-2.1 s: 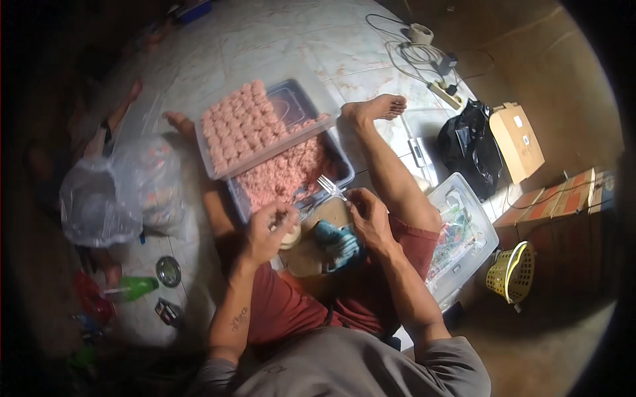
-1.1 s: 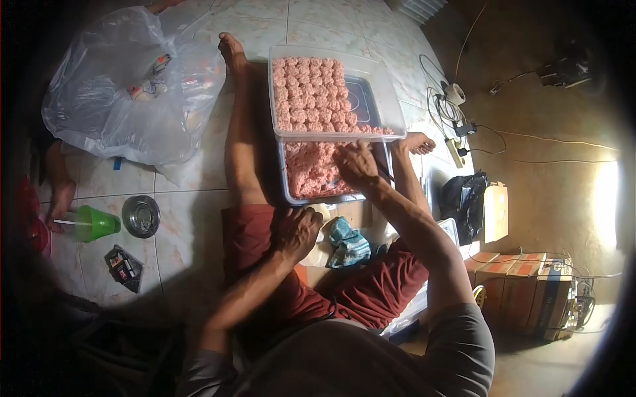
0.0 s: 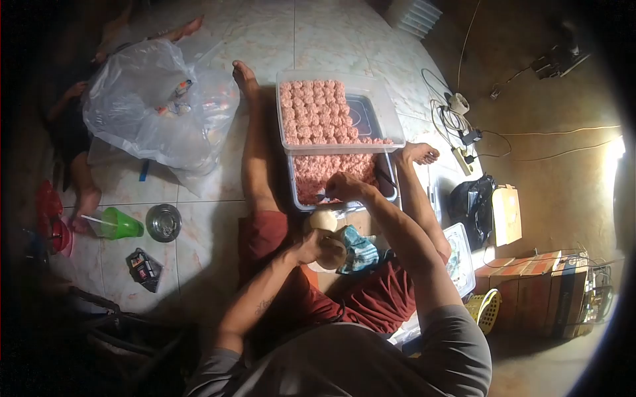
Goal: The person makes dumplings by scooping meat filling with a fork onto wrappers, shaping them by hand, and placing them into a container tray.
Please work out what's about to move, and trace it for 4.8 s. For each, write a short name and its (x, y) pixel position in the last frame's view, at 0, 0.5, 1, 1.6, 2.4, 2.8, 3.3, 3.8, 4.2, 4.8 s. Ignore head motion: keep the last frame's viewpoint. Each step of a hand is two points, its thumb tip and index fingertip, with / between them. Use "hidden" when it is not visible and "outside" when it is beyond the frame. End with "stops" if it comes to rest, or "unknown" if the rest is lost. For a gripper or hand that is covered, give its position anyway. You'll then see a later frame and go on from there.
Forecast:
metal fork: (324, 197) (346, 184) (333, 209) (343, 195) (362, 188) stops
dumpling wrapper with meat filling: (331, 252) (334, 194) (292, 200) (318, 241) (320, 241) (328, 248) (318, 242) (327, 252) (313, 244) (330, 253)
left hand: (332, 246)/(333, 240) (288, 171)/(334, 171) (255, 190)/(290, 177) (304, 215)/(331, 225) (311, 216)/(334, 225) (328, 219)/(348, 238) (298, 206)/(338, 218) (328, 223)/(349, 240) (293, 211)/(332, 215) (324, 224)/(339, 222)
right hand: (329, 191)/(330, 191) (366, 193)/(362, 185) (362, 225)/(357, 211) (372, 202)/(359, 182) (375, 212)/(367, 200) (357, 250)/(338, 236) (358, 247)/(340, 234) (353, 253)/(337, 239) (361, 237)/(354, 224) (346, 237)/(343, 219)

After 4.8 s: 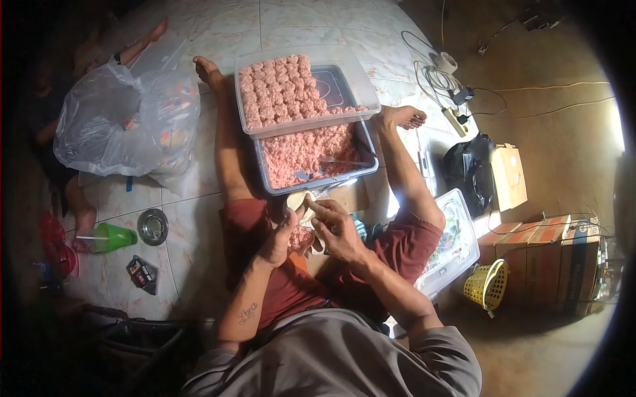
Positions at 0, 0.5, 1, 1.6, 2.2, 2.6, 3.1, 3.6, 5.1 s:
metal fork: (341, 161) (341, 161) (313, 155) (308, 173) (303, 225) (310, 220) (313, 197) (311, 189) (316, 217)
dumpling wrapper with meat filling: (299, 238) (285, 233) (286, 227) (284, 222) (292, 220) (297, 220) (295, 211) (306, 228) (272, 210)
left hand: (287, 208)/(312, 202) (268, 207)/(295, 214) (269, 204)/(295, 213) (256, 195)/(298, 202) (262, 192)/(302, 200) (271, 193)/(312, 204) (278, 188)/(309, 193) (280, 198)/(298, 188) (297, 213)/(287, 200)
right hand: (318, 219)/(312, 199) (355, 164)/(354, 162) (321, 151)/(318, 150) (323, 172)/(314, 167) (331, 236)/(320, 222) (337, 235)/(327, 223) (331, 213)/(330, 214) (309, 217)/(305, 219) (321, 233)/(311, 233)

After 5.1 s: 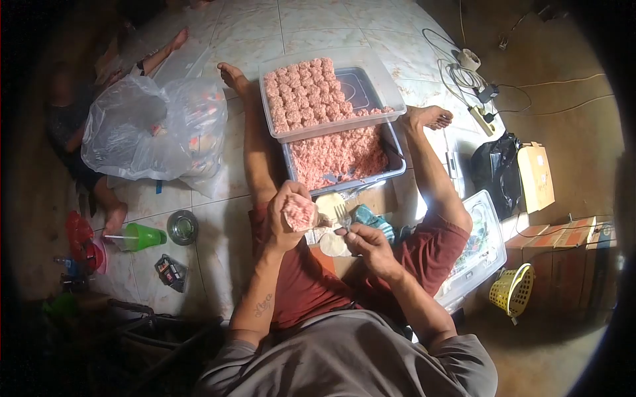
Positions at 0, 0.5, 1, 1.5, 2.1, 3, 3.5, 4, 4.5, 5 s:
metal fork: (344, 219) (345, 223) (342, 218) (312, 174) (335, 208) (336, 214) (339, 218) (354, 198) (345, 208) (343, 216)
dumpling wrapper with meat filling: (299, 212) (305, 210) (274, 216) (274, 234) (301, 215) (303, 212) (307, 214) (298, 212) (301, 211) (313, 210)
left hand: (324, 216)/(313, 203) (336, 219)/(315, 193) (302, 219)/(286, 206) (301, 235)/(286, 232) (323, 217)/(308, 213) (321, 218)/(314, 207) (334, 217)/(321, 208) (328, 220)/(313, 207) (325, 217)/(314, 208) (334, 216)/(322, 206)
right hand: (348, 235)/(338, 236) (348, 239)/(337, 233) (354, 231)/(353, 225) (320, 168)/(324, 171) (351, 213)/(348, 209) (348, 224)/(344, 222) (356, 229)/(357, 229) (362, 222)/(364, 219) (355, 225)/(355, 223) (359, 224)/(361, 222)

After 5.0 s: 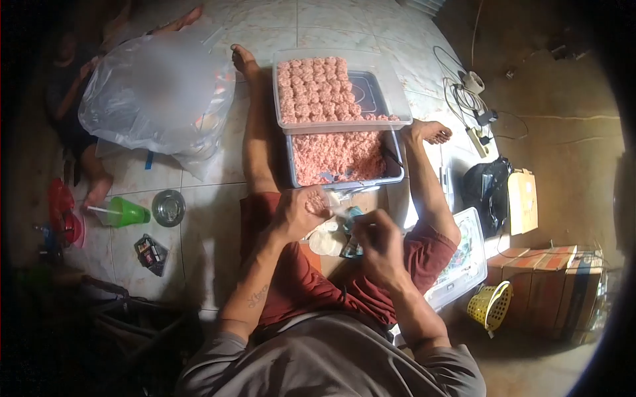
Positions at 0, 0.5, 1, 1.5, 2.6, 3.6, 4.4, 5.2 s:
metal fork: (342, 215) (373, 167) (384, 163) (384, 163) hidden (351, 164) (343, 192) (351, 195)
dumpling wrapper with meat filling: (316, 204) (319, 194) (380, 113) (359, 106) (355, 111) stops
dumpling wrapper with meat filling: hidden (329, 201) (329, 201) (329, 201) (324, 202) (324, 185) (326, 176) (327, 189)
left hand: (335, 214)/(325, 202) (341, 218)/(326, 191) (331, 178)/(327, 178) (303, 186)/(303, 191) (329, 213)/(324, 208) (299, 166)/(333, 172) (279, 161)/(331, 156) (331, 178)/(335, 162)
right hand: (362, 224)/(363, 222) (384, 175)/(384, 171) (383, 115)/(378, 113) (363, 108)/(362, 108) (328, 153)/(329, 155) (368, 170)/(361, 160) (352, 207)/(347, 196) (361, 207)/(360, 198)

